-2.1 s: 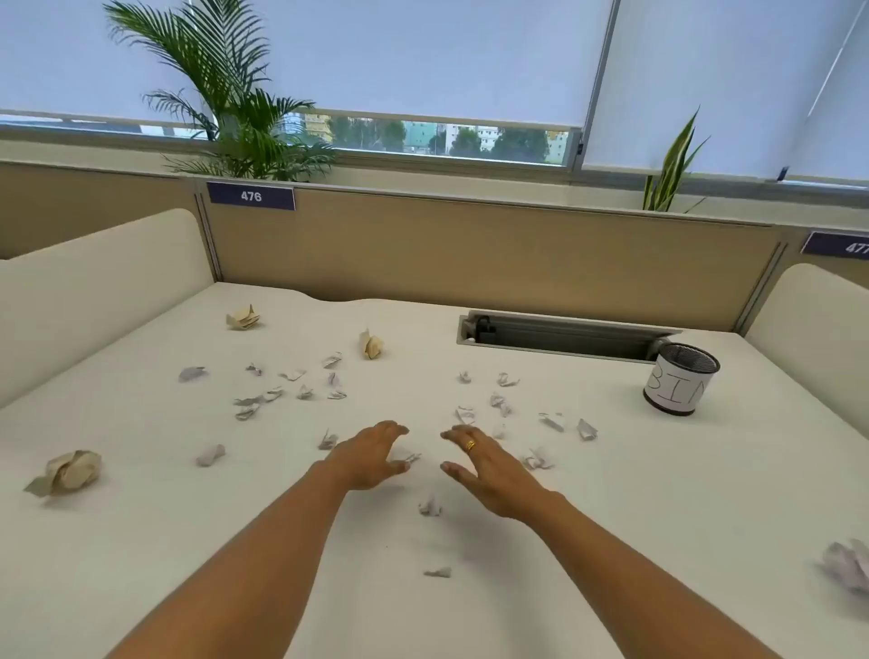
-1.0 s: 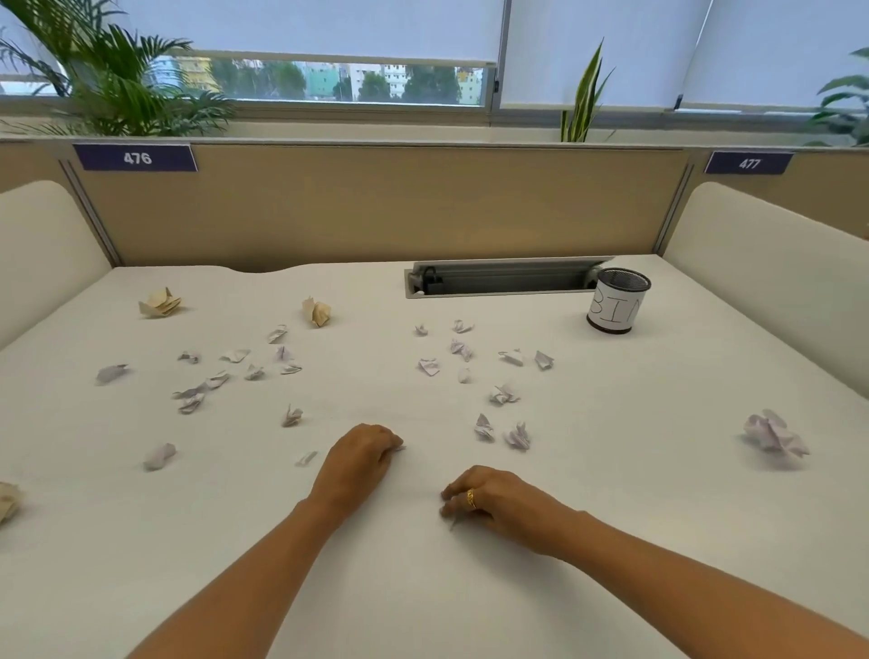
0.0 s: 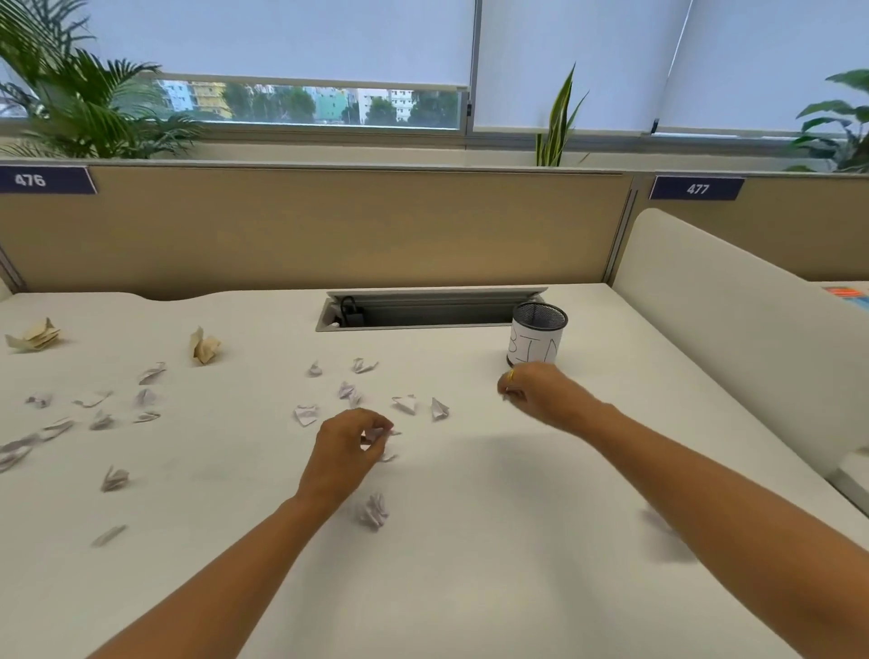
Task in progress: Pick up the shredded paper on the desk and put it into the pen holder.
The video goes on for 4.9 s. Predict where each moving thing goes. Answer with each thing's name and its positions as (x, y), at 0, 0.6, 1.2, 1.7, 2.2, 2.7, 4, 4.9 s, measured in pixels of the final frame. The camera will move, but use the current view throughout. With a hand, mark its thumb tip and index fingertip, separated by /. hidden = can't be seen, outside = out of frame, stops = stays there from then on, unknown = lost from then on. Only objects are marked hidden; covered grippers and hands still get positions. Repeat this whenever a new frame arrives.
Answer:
small white paper scrap: (375, 435) (447, 376) hidden hidden hidden hidden hidden hidden
small crumpled paper scraps: (506, 394) (546, 299) hidden hidden hidden hidden hidden hidden
folded white paper scrap: (405, 404) (405, 404) (405, 404) (405, 404) (405, 404) (406, 403) (439, 328) hidden
folded white paper scrap: (439, 409) (439, 409) (439, 409) (439, 409) (439, 409) (437, 419) (508, 330) hidden
left hand: (383, 435)/(388, 426) (452, 372)/(454, 368) (536, 302)/(537, 292) (464, 331)/(467, 327) (412, 401)/(411, 382) (404, 397)/(409, 395) (445, 326)/(447, 321) (279, 442)/(266, 427)
right hand: (510, 387)/(500, 390) (551, 302)/(544, 285) (560, 327)/(558, 314) (509, 363)/(502, 357) (426, 409)/(423, 392) (440, 415)/(426, 415) (495, 329)/(493, 326) (363, 464)/(360, 428)

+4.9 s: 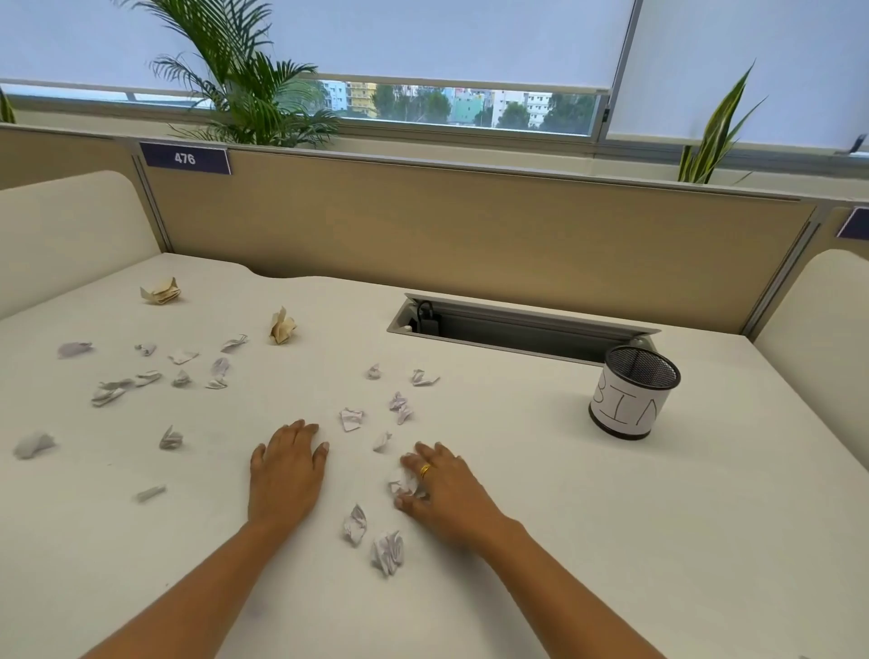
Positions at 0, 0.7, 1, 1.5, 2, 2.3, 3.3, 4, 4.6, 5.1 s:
crumpled white paper scrap: (405, 490) (426, 492) (511, 427) (631, 360) hidden hidden hidden hidden hidden hidden
crumpled white paper scrap: (352, 420) (352, 420) (352, 420) (352, 420) (352, 420) (352, 420) (433, 401) (641, 359) hidden hidden
left hand: (319, 441)/(312, 422) (319, 445)/(314, 424) (344, 439)/(336, 418) (347, 444)/(337, 421) (351, 438)/(338, 415) (380, 430)/(340, 397) (429, 402)/(438, 400) (641, 358)/(640, 334) (479, 360)/(477, 351) (426, 372)/(398, 344)
right hand: (395, 491)/(402, 448) (442, 486)/(431, 482) (520, 425)/(514, 423) (626, 354)/(642, 360) (598, 369)/(597, 366) (555, 451)/(554, 442) stops

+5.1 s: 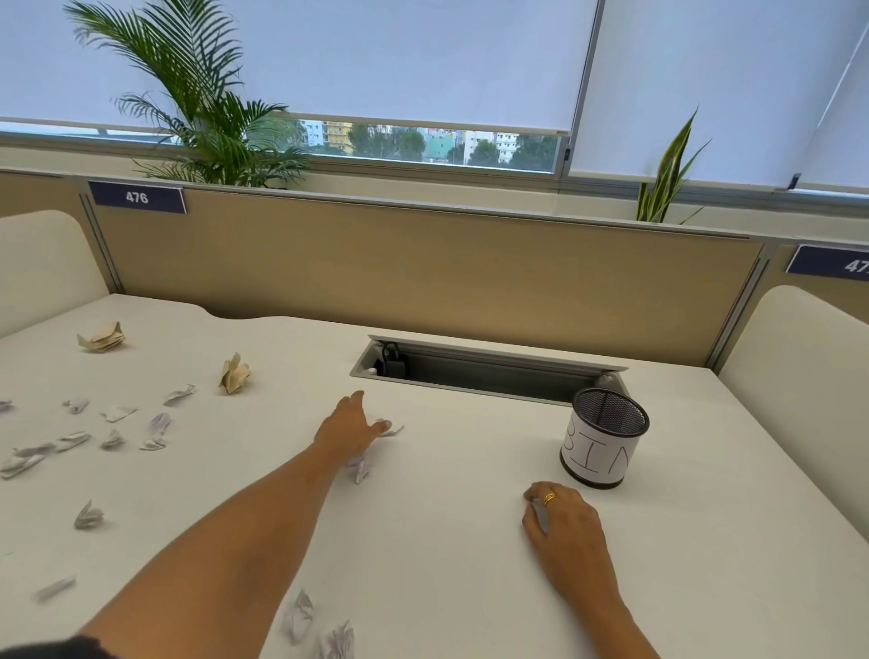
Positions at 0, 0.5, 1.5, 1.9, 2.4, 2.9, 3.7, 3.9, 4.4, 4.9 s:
crumpled lilac-white paper scrap: (358, 467) (358, 467) (358, 467) (358, 467) (358, 467) (385, 477) (431, 493) (443, 498) hidden hidden
left hand: (389, 421)/(359, 391) (390, 432)/(398, 429) (632, 376)/(621, 368) (465, 409)/(465, 407) (300, 470)/(297, 452) (301, 474)/(297, 455) (297, 497)/(296, 472) (293, 514)/(294, 487) stops
right hand: (530, 505)/(524, 493) (531, 504)/(525, 492) (528, 505)/(523, 494) (531, 506)/(526, 495) (465, 499)/(457, 492) (360, 480)/(343, 443) (410, 506)/(397, 503) (449, 498)/(435, 496) (607, 407)/(594, 408) (604, 400)/(596, 410)

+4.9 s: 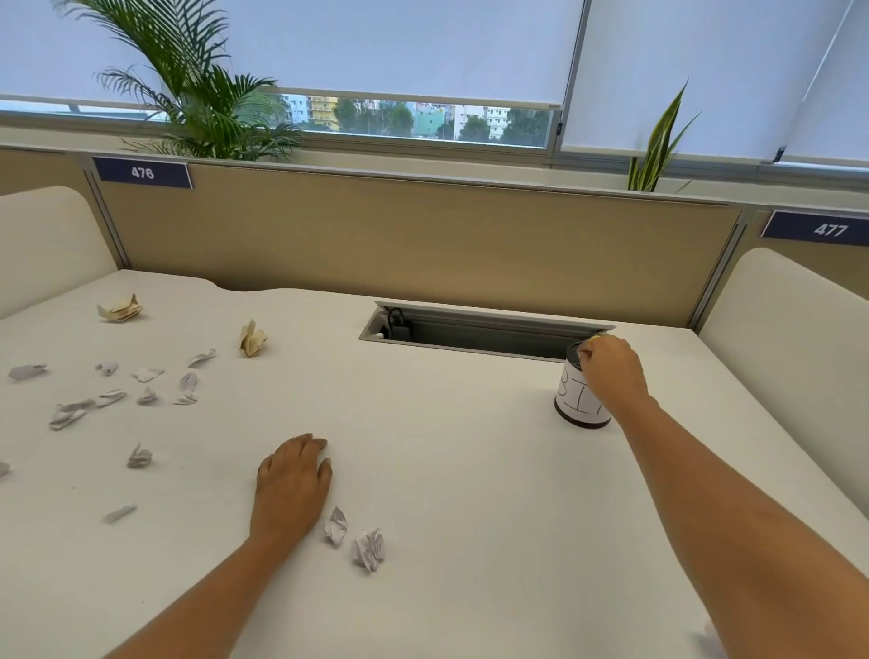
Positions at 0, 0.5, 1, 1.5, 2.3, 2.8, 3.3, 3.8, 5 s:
crumpled white paper piece: (369, 549) (369, 549) (369, 549) (339, 542) (408, 508) (553, 376) hidden hidden hidden
pointed white paper scrap: (335, 527) (335, 527) (335, 527) (316, 551) (394, 510) (549, 375) hidden hidden hidden
crumpled grey-white paper scrap: (140, 457) (140, 457) (140, 457) (140, 457) (140, 457) (140, 457) (140, 457) (140, 457) (119, 511)
left hand: (321, 457)/(318, 437) (313, 464)/(316, 442) (304, 473)/(309, 453) (306, 472)/(311, 456) (313, 470)/(314, 454) (361, 462)/(354, 440) (362, 462)/(354, 438) (359, 465)/(353, 440) (116, 521)/(128, 498)
right hand: (594, 349)/(587, 359) (434, 456)/(435, 451) (320, 569)/(350, 509) (327, 539)/(329, 526) (389, 509)/(394, 503) (545, 372)/(551, 372) (588, 351)/(596, 336) (478, 402)/(478, 395) (409, 470)/(409, 448)

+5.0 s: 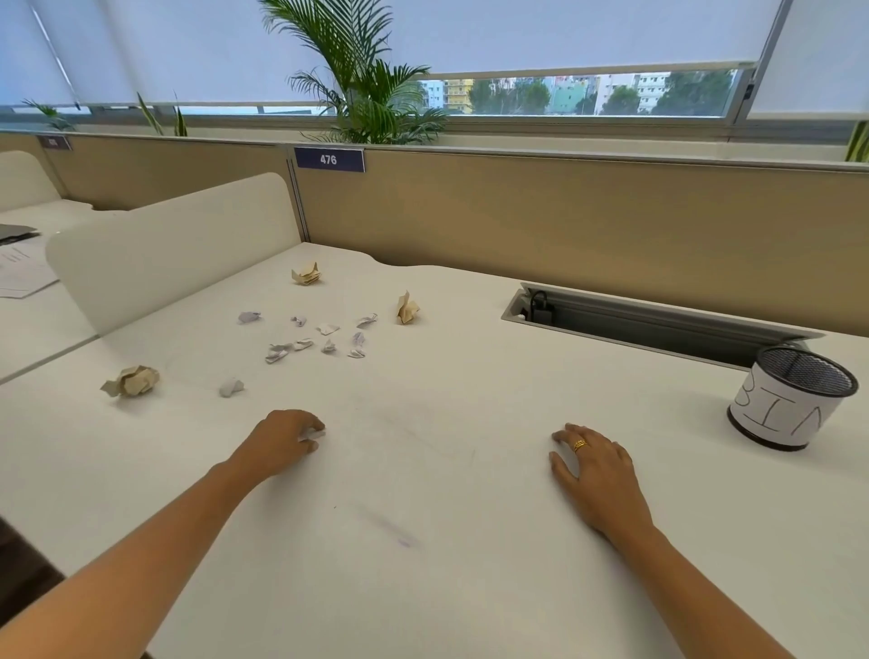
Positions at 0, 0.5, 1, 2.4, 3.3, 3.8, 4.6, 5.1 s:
folded white paper strip: (276, 357) (276, 357) (276, 357) (276, 357) (276, 357) (276, 357) (283, 356) (289, 380)
small white paper scraps: (329, 348) (329, 348) (329, 348) (329, 348) (329, 348) (329, 348) (329, 351) (322, 382)
left hand: (311, 440)/(318, 425) (338, 424)/(348, 422) (549, 401)/(558, 402) (668, 382)/(664, 363) (266, 421)/(261, 403) (257, 384)/(240, 351) (276, 361)/(286, 353) (272, 374)/(280, 379)
right hand: (555, 451)/(554, 430) (554, 452)/(553, 430) (619, 456)/(625, 432) (614, 457)/(618, 429) (443, 447)/(453, 421) (349, 402)/(359, 380) (330, 357)/(332, 344) (329, 375)/(336, 386)

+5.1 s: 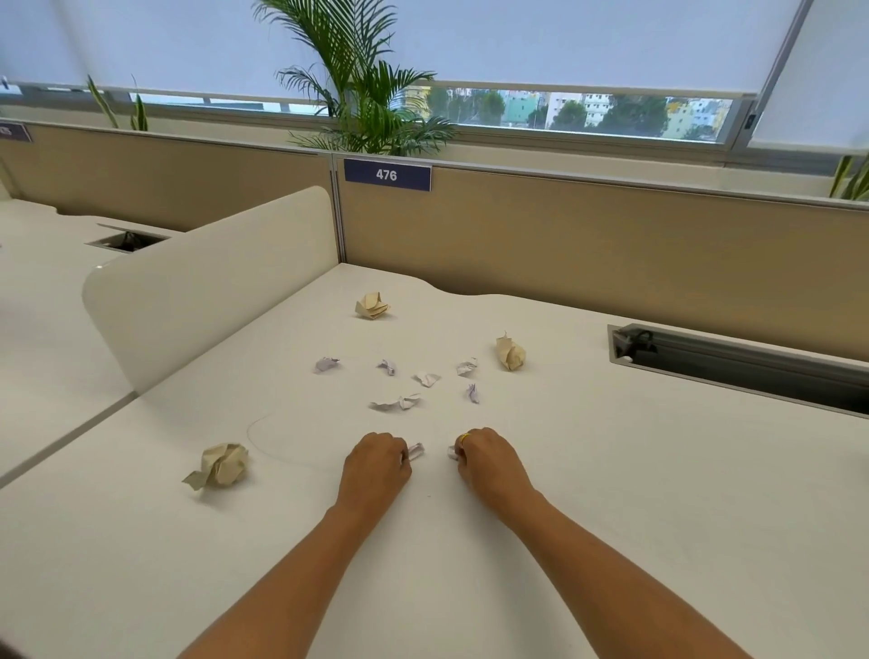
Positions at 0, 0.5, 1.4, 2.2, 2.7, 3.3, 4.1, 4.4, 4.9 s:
folded white paper strip: (414, 451) (469, 479) (812, 516) outside outside outside hidden hidden hidden
small white paper scraps: (454, 452) (549, 498) outside hidden hidden hidden hidden hidden hidden
left hand: (398, 447)/(400, 449) (457, 482)/(459, 494) (791, 516)/(814, 543) outside outside outside (579, 475)/(567, 460) (492, 441)/(489, 419) (467, 386)/(477, 354)
right hand: (464, 445)/(469, 456) (556, 489)/(561, 498) outside outside outside outside (813, 544)/(814, 515) (720, 522)/(724, 490) (713, 518)/(721, 486)

